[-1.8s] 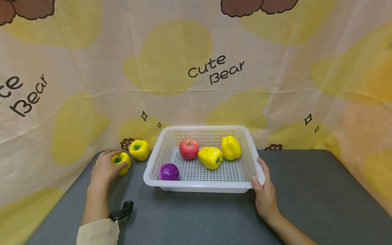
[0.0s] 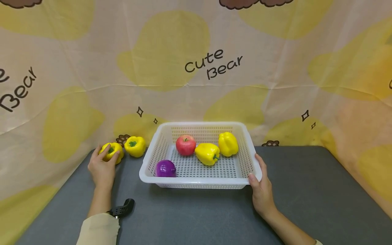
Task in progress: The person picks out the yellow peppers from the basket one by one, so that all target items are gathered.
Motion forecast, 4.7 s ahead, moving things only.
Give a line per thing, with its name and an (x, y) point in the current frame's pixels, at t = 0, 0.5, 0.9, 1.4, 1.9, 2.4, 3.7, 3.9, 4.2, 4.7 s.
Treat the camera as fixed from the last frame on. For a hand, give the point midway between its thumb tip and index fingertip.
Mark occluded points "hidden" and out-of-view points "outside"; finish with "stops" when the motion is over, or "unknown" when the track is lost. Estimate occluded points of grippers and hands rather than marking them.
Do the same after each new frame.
left hand: (110, 148) (110, 146) (112, 144) (113, 144) (112, 140) (125, 133) (166, 121) (178, 122) (190, 128) (204, 137)

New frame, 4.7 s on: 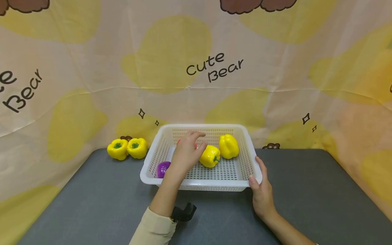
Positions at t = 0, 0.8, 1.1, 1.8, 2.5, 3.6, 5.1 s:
yellow bell pepper: (209, 156) (210, 156) (211, 156) (215, 161) (218, 164) (208, 160) (198, 161)
left hand: (204, 139) (210, 148) (210, 153) (210, 157) (223, 161) (211, 155) (198, 152)

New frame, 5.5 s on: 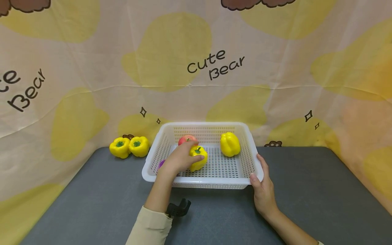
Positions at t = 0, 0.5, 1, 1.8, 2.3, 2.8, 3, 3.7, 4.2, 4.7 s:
yellow bell pepper: (197, 158) (198, 159) (198, 160) (197, 159) (197, 159) (193, 152) (190, 149) (171, 140) (159, 136) (136, 141)
left hand: (200, 150) (202, 150) (201, 151) (198, 152) (198, 150) (194, 145) (191, 142) (171, 134) (159, 131) (136, 135)

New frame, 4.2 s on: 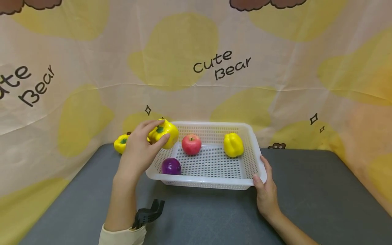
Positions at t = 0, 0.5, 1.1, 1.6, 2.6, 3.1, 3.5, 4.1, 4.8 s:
yellow bell pepper: (164, 135) (141, 139) (135, 146) (136, 157) (139, 160) stops
left hand: (163, 129) (141, 133) (135, 139) (137, 148) (138, 152) stops

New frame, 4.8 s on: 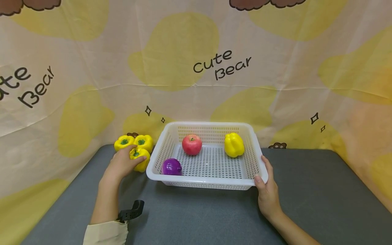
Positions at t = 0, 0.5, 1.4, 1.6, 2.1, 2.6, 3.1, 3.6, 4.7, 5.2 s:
left hand: (138, 152) (138, 146) (152, 141) (157, 142) (186, 130) (229, 134) (231, 140) (233, 141) (234, 146) (231, 148)

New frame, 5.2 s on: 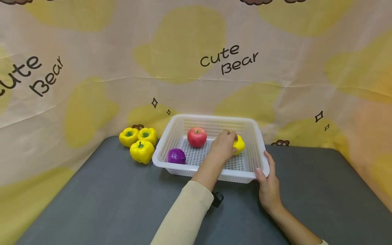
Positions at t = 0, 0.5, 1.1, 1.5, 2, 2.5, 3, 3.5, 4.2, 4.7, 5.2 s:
yellow bell pepper: (236, 144) (236, 147) (235, 152) (234, 148) (234, 133) (226, 136) (205, 140) (149, 133) (121, 132) (108, 137) (109, 143)
left hand: (234, 144) (237, 146) (237, 149) (235, 147) (232, 133) (226, 131) (203, 135) (145, 132) (115, 132) (103, 136) (105, 141)

